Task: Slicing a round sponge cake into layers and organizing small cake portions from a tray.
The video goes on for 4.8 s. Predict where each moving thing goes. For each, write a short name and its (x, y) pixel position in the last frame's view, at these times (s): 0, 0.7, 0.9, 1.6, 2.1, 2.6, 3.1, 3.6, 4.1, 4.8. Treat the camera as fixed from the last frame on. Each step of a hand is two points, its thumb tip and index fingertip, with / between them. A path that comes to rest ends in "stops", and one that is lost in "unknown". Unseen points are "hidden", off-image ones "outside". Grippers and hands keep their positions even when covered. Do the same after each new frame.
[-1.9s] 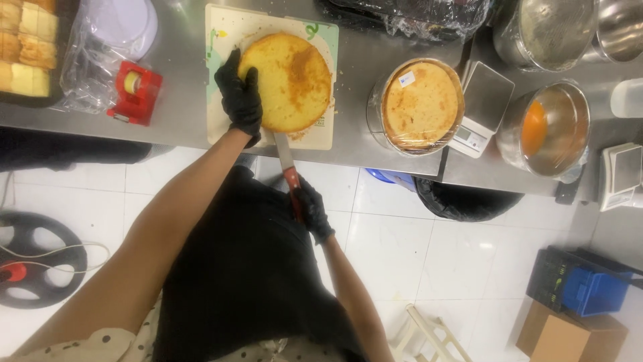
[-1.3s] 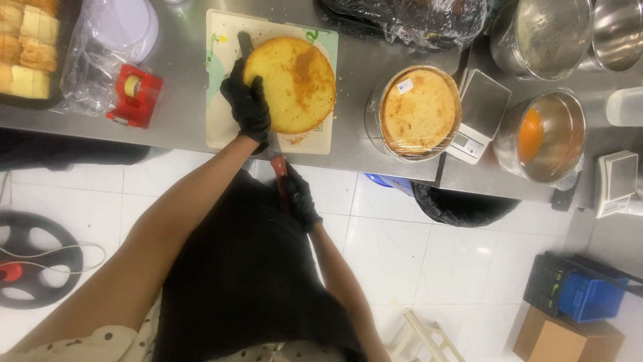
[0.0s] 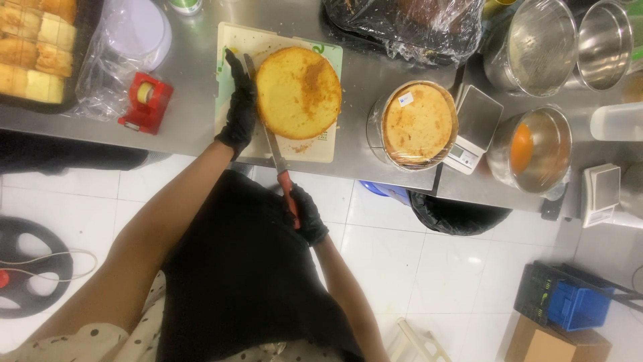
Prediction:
red-handled serrated knife: (271, 141) (276, 146) (274, 143) (352, 182) (448, 241) (374, 199) (352, 175) (355, 187) (344, 171) (333, 138)
sponge cake layer with browned patch: (298, 93) (298, 93) (297, 91) (325, 92) (448, 124) (424, 122) stops
plain yellow sponge cake layer: hidden hidden hidden (303, 91) (303, 91) (303, 91) (297, 68) (297, 84) stops
left hand: (254, 82)/(234, 57) (229, 82)/(254, 82) (212, 69)/(260, 76) (309, 81)/(319, 63) (420, 100)/(441, 84) (281, 83)/(268, 54) (292, 59)/(291, 31) (299, 153)/(305, 112) (306, 111)/(312, 75) (316, 119)/(329, 79)
right hand: (294, 189)/(283, 190) (300, 193)/(283, 185) (309, 203)/(288, 192) (354, 246)/(336, 230) (412, 302)/(409, 272) (376, 269)/(365, 249) (364, 243)/(355, 232) (359, 239)/(352, 228) (342, 222)/(337, 208) (326, 186)/(326, 171)

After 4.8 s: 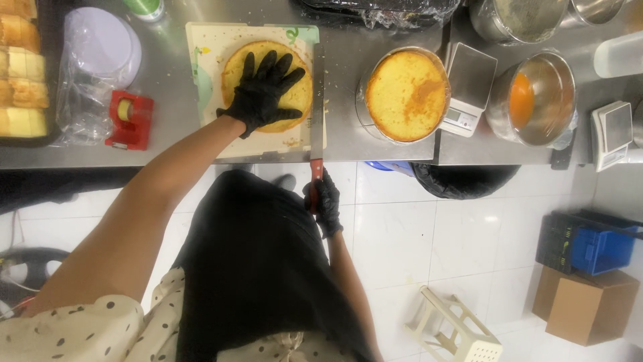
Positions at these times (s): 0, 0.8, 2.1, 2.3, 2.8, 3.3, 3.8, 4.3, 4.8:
red-handled serrated knife: (316, 131) (313, 117) (308, 126) (309, 154) (301, 140) (299, 139) (304, 153) (316, 165) (319, 165)
left hand: (296, 114)/(300, 72) (299, 115)/(297, 70) (279, 134)/(274, 75) (280, 131)/(272, 73) (284, 128)/(271, 70) (262, 140)/(269, 95) (276, 129)/(271, 87) (277, 127)/(281, 98) (276, 128)/(286, 107)
right hand: (319, 180)/(317, 164) (319, 168)/(313, 152) (319, 177)/(311, 168) (318, 204)/(320, 184) (316, 188)/(313, 173) (312, 192)/(309, 175) (322, 203)/(316, 185) (338, 212)/(333, 198) (342, 212)/(336, 198)

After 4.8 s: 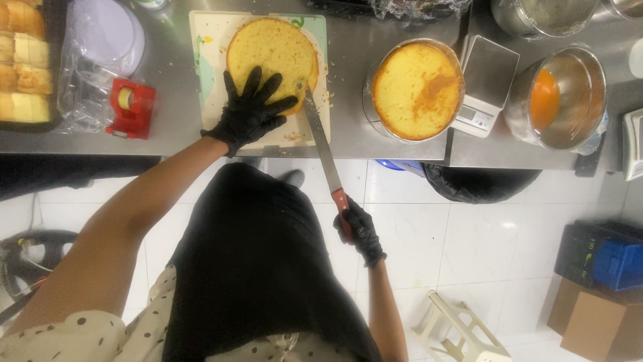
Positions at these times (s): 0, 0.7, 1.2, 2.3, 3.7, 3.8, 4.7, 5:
red-handled serrated knife: (325, 161) (315, 158) (312, 166) (337, 149) (305, 139) (303, 131) (311, 158) (326, 141)
left hand: (283, 121)/(293, 100) (283, 119)/(292, 97) (283, 117)/(285, 80) (279, 74)/(280, 61) (291, 91)/(278, 42) (291, 91)/(278, 42) (247, 58)/(247, 32) (279, 88)/(278, 48)
right hand: (347, 211)/(342, 196) (331, 213)/(330, 195) (327, 218)/(326, 200) (343, 206)/(344, 190) (312, 187)/(315, 172) (312, 181)/(315, 169) (328, 215)/(328, 193) (334, 203)/(337, 178)

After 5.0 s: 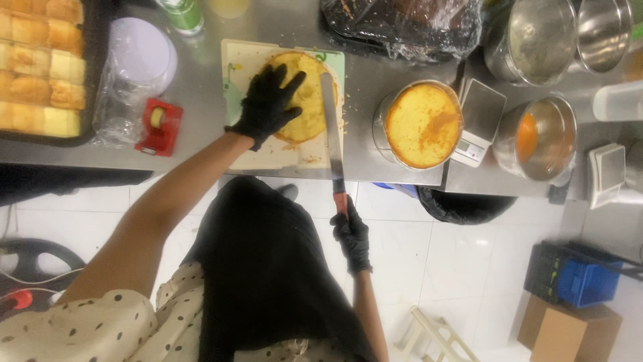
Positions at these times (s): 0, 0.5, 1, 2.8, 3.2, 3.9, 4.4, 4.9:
red-handled serrated knife: (336, 161) (364, 145) (346, 135) stops
black tray of small cake portions: (42, 66) (42, 66) (42, 66) (42, 66) (42, 66) (42, 66) outside outside
left hand: (297, 110)/(300, 74) (282, 110)/(281, 101) (286, 114)/(288, 112) (413, 163)/(419, 147) (327, 122)/(315, 90) (276, 148)/(266, 114) (41, 179)/(38, 170) outside
right hand: (340, 220)/(344, 197) (351, 201)/(364, 186) (325, 156)/(341, 139) (478, 224)/(487, 214) (519, 221)/(539, 215) (354, 170)/(357, 155) (115, 101)/(108, 98) (102, 82)/(95, 87)

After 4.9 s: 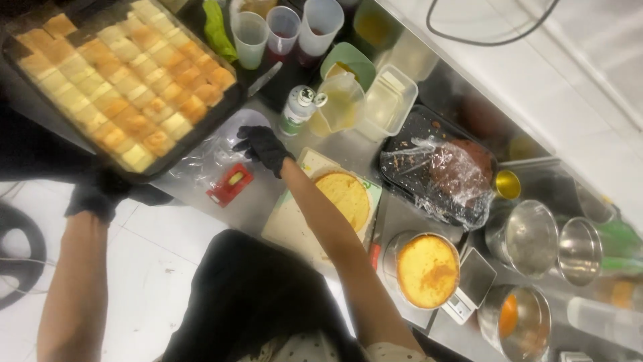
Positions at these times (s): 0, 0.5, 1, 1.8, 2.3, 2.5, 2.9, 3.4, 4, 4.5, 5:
black tray of small cake portions: (123, 85) (166, 146) (359, 191) (543, 264) (522, 258) stops
crumpled clear plastic wrap: (206, 159) (206, 159) (206, 159) (206, 159) (206, 159) (199, 194) (228, 158) (208, 171) (234, 204) stops
small clear cake cup: hidden hidden hidden hidden hidden hidden hidden hidden (312, 270) (310, 245) (308, 245)
left hand: (120, 159)/(123, 142) (88, 241)/(99, 240) unknown
right hand: (245, 135)/(236, 134) (271, 186)/(264, 172) (372, 319)/(387, 292) (486, 284)/(490, 272) (475, 304)/(469, 287) (437, 298)/(432, 282) (227, 192)/(227, 185) (198, 192)/(196, 179) (309, 284)/(311, 276) (334, 294)/(333, 282) (332, 287)/(331, 274)

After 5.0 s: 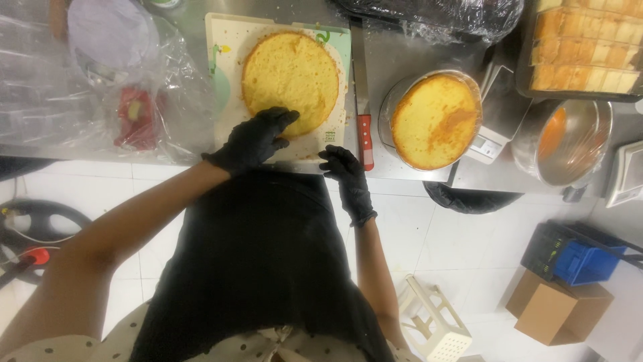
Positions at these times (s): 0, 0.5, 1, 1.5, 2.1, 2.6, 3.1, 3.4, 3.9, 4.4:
crumpled clear plastic wrap: (151, 101) (151, 101) (151, 101) (151, 101) (151, 101) (151, 101) (151, 101) (151, 101) (151, 101) (90, 108)
small clear cake cup: (282, 127) (270, 128) (292, 129) (287, 138) (301, 142) (327, 143) (533, 88) (530, 86) (536, 96) (536, 96)
left hand: (286, 146)/(296, 115) (279, 143)/(285, 113) (298, 157)/(293, 108) (293, 149)/(283, 105) (288, 148)/(297, 112) (323, 155)/(323, 107) (294, 145)/(294, 108) (216, 143)/(211, 126) (187, 165)/(181, 150) (126, 119)/(91, 117)
right hand: (333, 163)/(328, 149) (329, 163)/(323, 147) (306, 137)/(311, 112) (300, 151)/(311, 111) (309, 147)/(314, 115) (335, 142)/(339, 120) (536, 91)/(540, 87) (534, 80)/(538, 86) (509, 72)/(518, 64) (273, 162)/(266, 145)

